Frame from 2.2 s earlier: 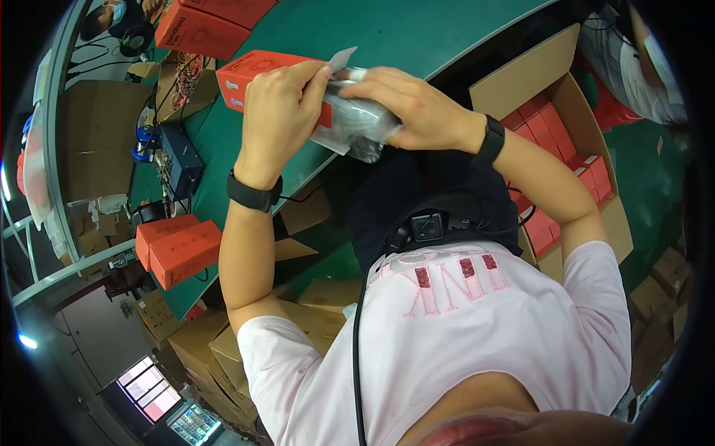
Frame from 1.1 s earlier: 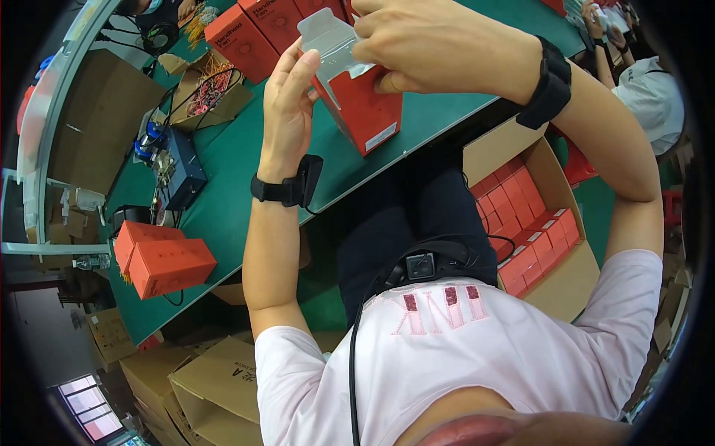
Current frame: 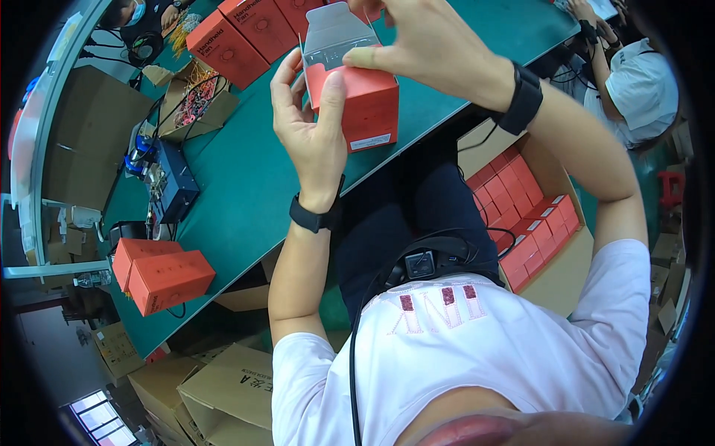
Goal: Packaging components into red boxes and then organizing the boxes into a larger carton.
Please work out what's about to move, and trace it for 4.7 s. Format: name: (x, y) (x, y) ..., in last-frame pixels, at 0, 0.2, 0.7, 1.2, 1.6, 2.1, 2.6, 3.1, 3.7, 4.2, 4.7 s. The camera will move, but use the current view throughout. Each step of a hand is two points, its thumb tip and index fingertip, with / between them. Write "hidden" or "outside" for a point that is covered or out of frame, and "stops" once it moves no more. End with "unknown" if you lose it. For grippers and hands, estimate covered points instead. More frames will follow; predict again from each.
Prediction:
red handheld-fan box: (355, 95) (353, 99) (354, 97) (358, 93) (359, 94) (358, 95) (339, 101) (265, 142) (325, 8) (320, 26) (320, 26)
red handheld-fan box: (172, 281) (172, 281) (172, 281) (172, 281) (172, 281) (172, 281) (172, 281) (172, 281) (172, 281) (166, 283) (255, 197)
left hand: (337, 71)/(297, 50) (308, 67)/(313, 45) (389, 117)/(328, 62) (397, 122)/(325, 59) (400, 124)/(321, 56) (396, 118)/(329, 56) (331, 97)/(291, 64) (304, 168)/(300, 136) (274, 218)/(283, 196) (282, 252)/(273, 237) (193, 251)/(210, 196)
right hand: (359, 45)/(362, 7) (375, 34)/outside (344, 86)/(323, 57) (348, 72)/(338, 44) (354, 78)/(347, 51) (356, 64)/(345, 46) (410, 36)/outside (293, 136)/(236, 101) outside (167, 289)/(131, 266) (327, 191)/(283, 147)

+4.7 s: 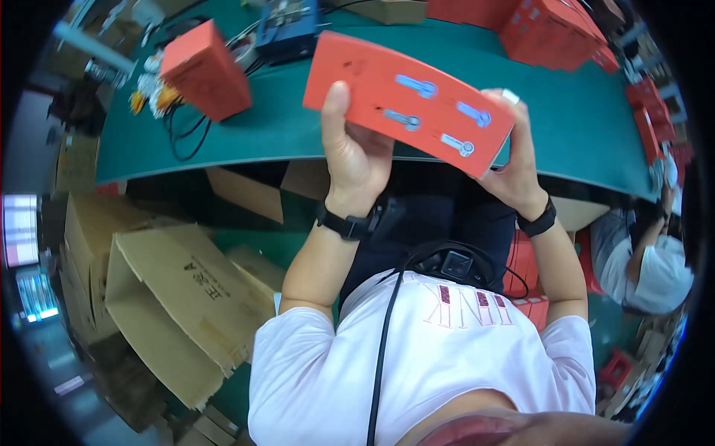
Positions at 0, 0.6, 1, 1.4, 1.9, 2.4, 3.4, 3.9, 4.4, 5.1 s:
red handheld-fan box: (408, 103) (526, 102) (542, 102) (537, 109) (560, 132) (578, 145) (549, 134) (547, 126) (511, 106) (494, 103)
gray handheld fan in white sleeve: hidden hidden hidden hidden hidden hidden hidden (554, 116) (520, 122) (536, 130)
clear plastic tray: hidden hidden hidden hidden hidden hidden hidden (591, 131) (543, 122) (565, 152)
left hand: (325, 92)/(365, 65) (552, 146)/(521, 73) (540, 134)/(511, 44) (552, 130)/(542, 58) (560, 171)/(564, 86) (567, 187)/(579, 103) (521, 139)/(552, 103) (536, 151)/(553, 85) (510, 140)/(539, 105) (525, 141)/(531, 102)
right hand: (466, 151)/(483, 91) (591, 162)/(605, 125) (577, 107)/(563, 73) (578, 100)/(578, 85) (587, 136)/(583, 109) (598, 168)/(605, 141) (589, 157)/(595, 156) (568, 144)/(568, 128) (524, 103)/(520, 121) (558, 134)/(556, 137)

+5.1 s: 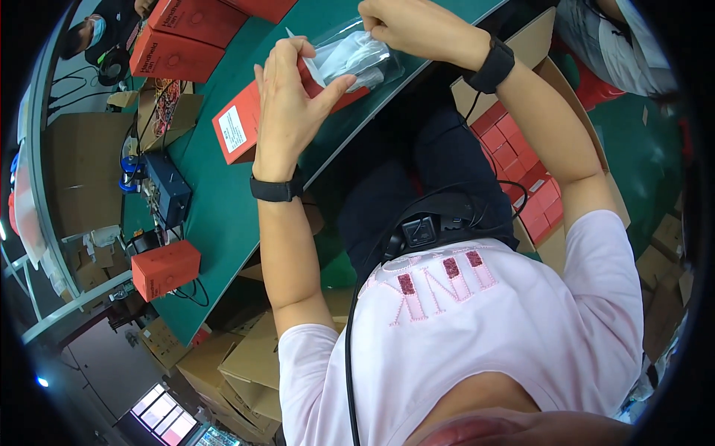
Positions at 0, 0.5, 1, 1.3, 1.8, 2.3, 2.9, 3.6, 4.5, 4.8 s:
gray handheld fan in white sleeve: (349, 58) (337, 42) (339, 24) (291, 35) (216, 194) (206, 277) (215, 294) (224, 261) (242, 246) (235, 252)
clear plastic tray: (371, 61) (376, 44) stops
left hand: (350, 83)/(305, 53) (361, 71)/(305, 54) (357, 65)/(301, 53) (356, 64)/(302, 53) (254, 106)/(283, 59) (226, 183)/(227, 147) (216, 228)/(217, 145) (183, 214)/(222, 131) (211, 147)/(219, 115) (202, 149)/(211, 111)
right hand: (371, 30)/(379, 31) outside outside outside unknown

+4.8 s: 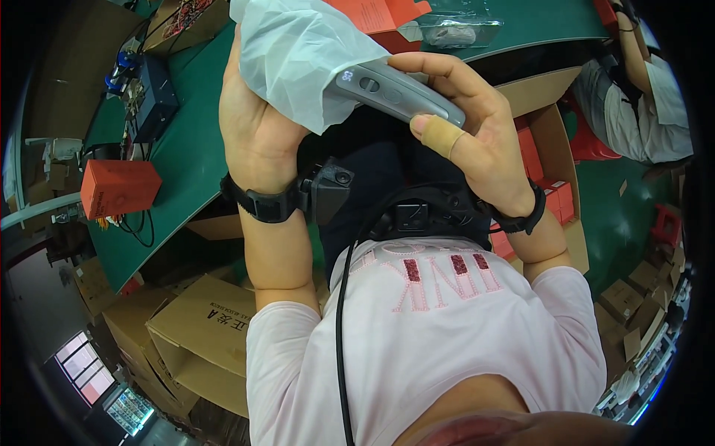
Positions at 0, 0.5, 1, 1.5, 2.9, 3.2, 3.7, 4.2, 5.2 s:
red handheld-fan box: (374, 16) (374, 16) (374, 16) (374, 16) (374, 16) (374, 16) (374, 16) (245, 45) (185, 66)
red handheld-fan box: (121, 187) (121, 187) (121, 187) (121, 187) (121, 187) (121, 187) (121, 187) (121, 187) (158, 176)
gray handheld fan in white sleeve: (344, 74) (348, 73) (376, 86) (386, 90) outside outside outside stops
clear plastic tray: (458, 27) (458, 27) (458, 27) (458, 27) (458, 27) (458, 27) (458, 27) outside hidden
left hand: (242, 33)/(274, 1) (235, 15)/outside unknown
right hand: (414, 126)/(392, 64) (407, 134)/(392, 63) (393, 177)/(394, 87) (397, 179)/(399, 88) outside (567, 1)/(574, 7) (501, 28)/(488, 11) (358, 5)/outside (231, 35)/outside

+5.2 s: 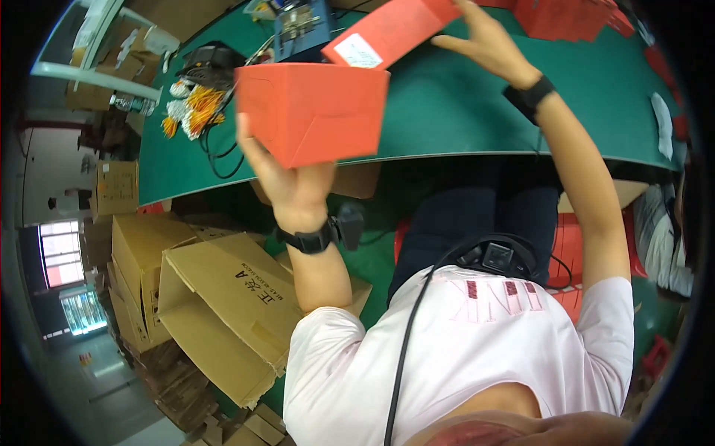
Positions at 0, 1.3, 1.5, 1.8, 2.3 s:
red handheld-fan box: (393, 30) (405, 41) stops
red handheld-fan box: (313, 111) (579, 72) (573, 65) (596, 97) (590, 104)
left hand: (237, 121)/(276, 85) (567, 109)/(530, 5) (585, 105)/(566, 10) (589, 134)/(603, 58) (583, 142)/(597, 62)
right hand: (433, 32)/outside (594, 43)/(598, 36) (595, 58)/(601, 49) (626, 115)/(618, 79) (622, 132)/(617, 91)

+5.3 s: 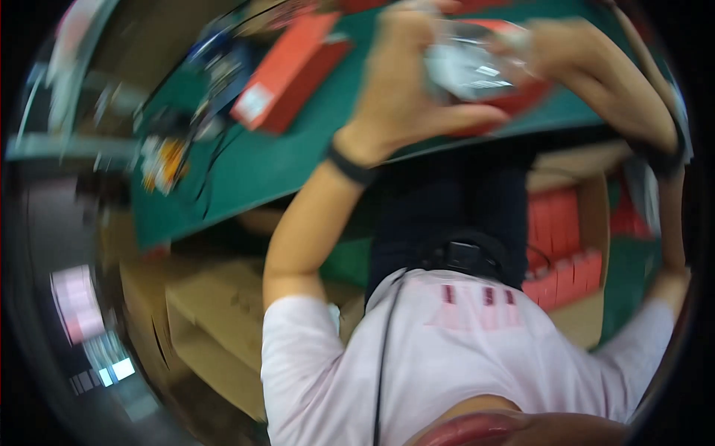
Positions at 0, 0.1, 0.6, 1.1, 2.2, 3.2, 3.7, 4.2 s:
red handheld-fan box: (492, 84) (489, 92) (539, 123) (491, 91) (451, 80) (438, 87) stops
gray handheld fan in white sleeve: (469, 65) (488, 74) (562, 117) hidden (552, 87) (523, 65) (542, 69) (542, 65)
clear plastic tray: (480, 67) (525, 80) (611, 140) (547, 117) (588, 121) (579, 120) stops
left hand: (489, 115)/(439, 30) (491, 125)/(437, 42) (534, 153)/(572, 108) (473, 116)/(481, 69) (510, 114)/(504, 52) (509, 94)/(500, 46) (526, 102)/(499, 40) (528, 104)/(501, 41)
right hand: (539, 66)/(527, 58) (531, 91)/(507, 41) (557, 111)/(560, 96) (518, 85)/(514, 78) (572, 77)/(574, 70) (525, 43)/(530, 46) (557, 39)/(558, 45) (574, 27)/(570, 38)

